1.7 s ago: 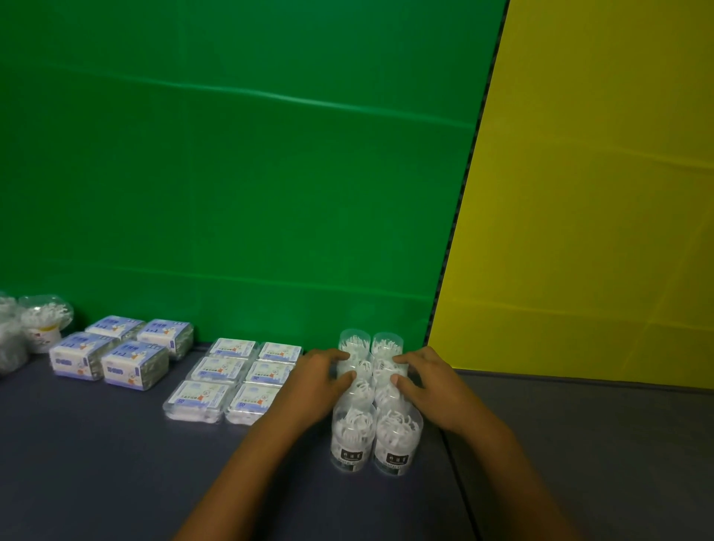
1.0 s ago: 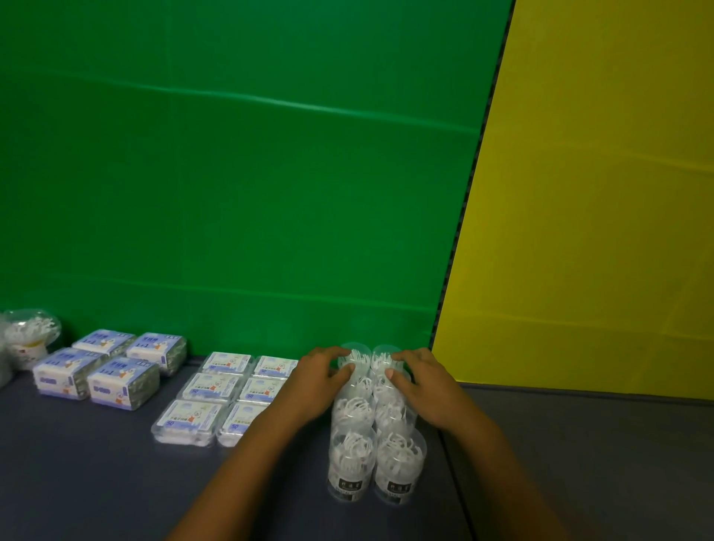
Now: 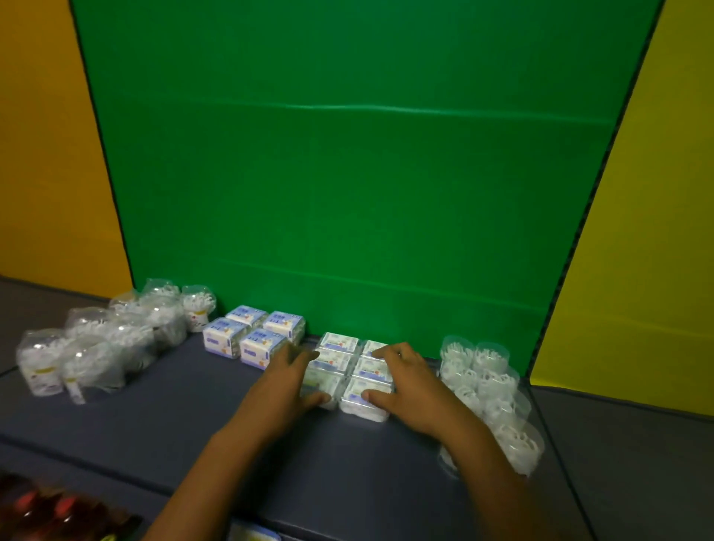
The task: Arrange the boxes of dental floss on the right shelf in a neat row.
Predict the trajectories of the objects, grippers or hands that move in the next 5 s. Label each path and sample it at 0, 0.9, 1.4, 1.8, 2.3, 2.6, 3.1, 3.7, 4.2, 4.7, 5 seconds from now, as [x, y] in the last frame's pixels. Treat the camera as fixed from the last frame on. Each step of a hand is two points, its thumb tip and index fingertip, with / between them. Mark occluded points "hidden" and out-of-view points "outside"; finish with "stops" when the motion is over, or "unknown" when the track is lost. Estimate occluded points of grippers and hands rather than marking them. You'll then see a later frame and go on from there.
left hand: [332, 396]/[320, 347] [340, 401]/[326, 335] [321, 396]/[319, 344] [320, 397]/[323, 346] [298, 377]/[293, 339] [242, 377]/[239, 348] [207, 353]/[199, 318] [235, 354]/[232, 314] [229, 352]/[231, 314] [223, 355]/[220, 312] [222, 356]/[223, 312]
right hand: [362, 389]/[372, 347] [362, 413]/[379, 349] [377, 413]/[382, 355] [378, 414]/[377, 362] [354, 372]/[373, 343] [313, 376]/[334, 344] [260, 356]/[285, 324] [267, 352]/[287, 315] [266, 355]/[285, 318] [256, 359]/[282, 319] [254, 361]/[279, 322]

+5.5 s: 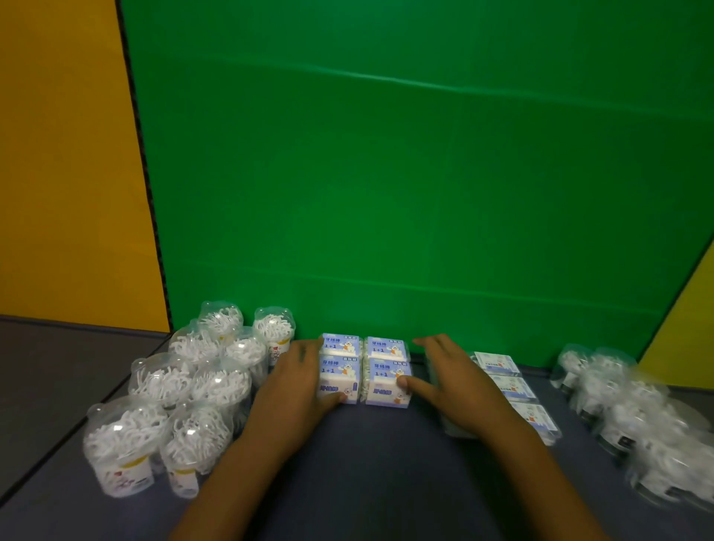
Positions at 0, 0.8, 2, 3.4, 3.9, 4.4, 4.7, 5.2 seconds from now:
clear round floss pick jar: [273, 331] [273, 331] [273, 331] [273, 331] [273, 331] [273, 331] [273, 331] [255, 321]
left hand: [348, 391]/[326, 336] [208, 454]/[201, 401] [96, 455]/[109, 402] [156, 335]/[167, 313] [187, 344]/[186, 320] [184, 345]/[185, 323] [185, 311]/[191, 296] [200, 319]/[206, 296]
right hand: [396, 375]/[412, 335] [304, 441]/[329, 384] [170, 460]/[178, 401] [223, 340]/[241, 320] [232, 345]/[233, 324] [238, 347]/[238, 324] [278, 322]/[280, 300] [258, 324]/[262, 305]

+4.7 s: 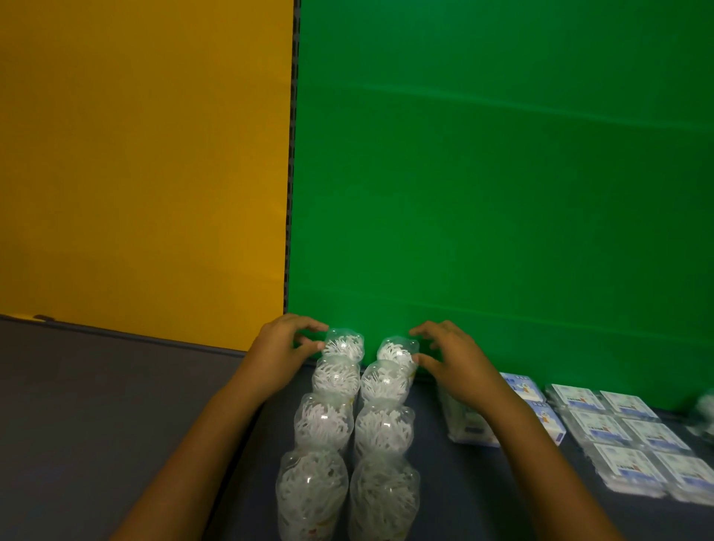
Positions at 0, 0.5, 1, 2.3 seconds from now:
clear round floss pick jar: [397, 355] [379, 352] stops
left hand: [323, 343]/[325, 326] [331, 350]/[334, 325] [308, 357]/[309, 333] [315, 515]/[312, 451]
right hand: [413, 356]/[410, 332] [389, 357]/[389, 336] [402, 363]/[400, 341] [406, 527]/[399, 471]

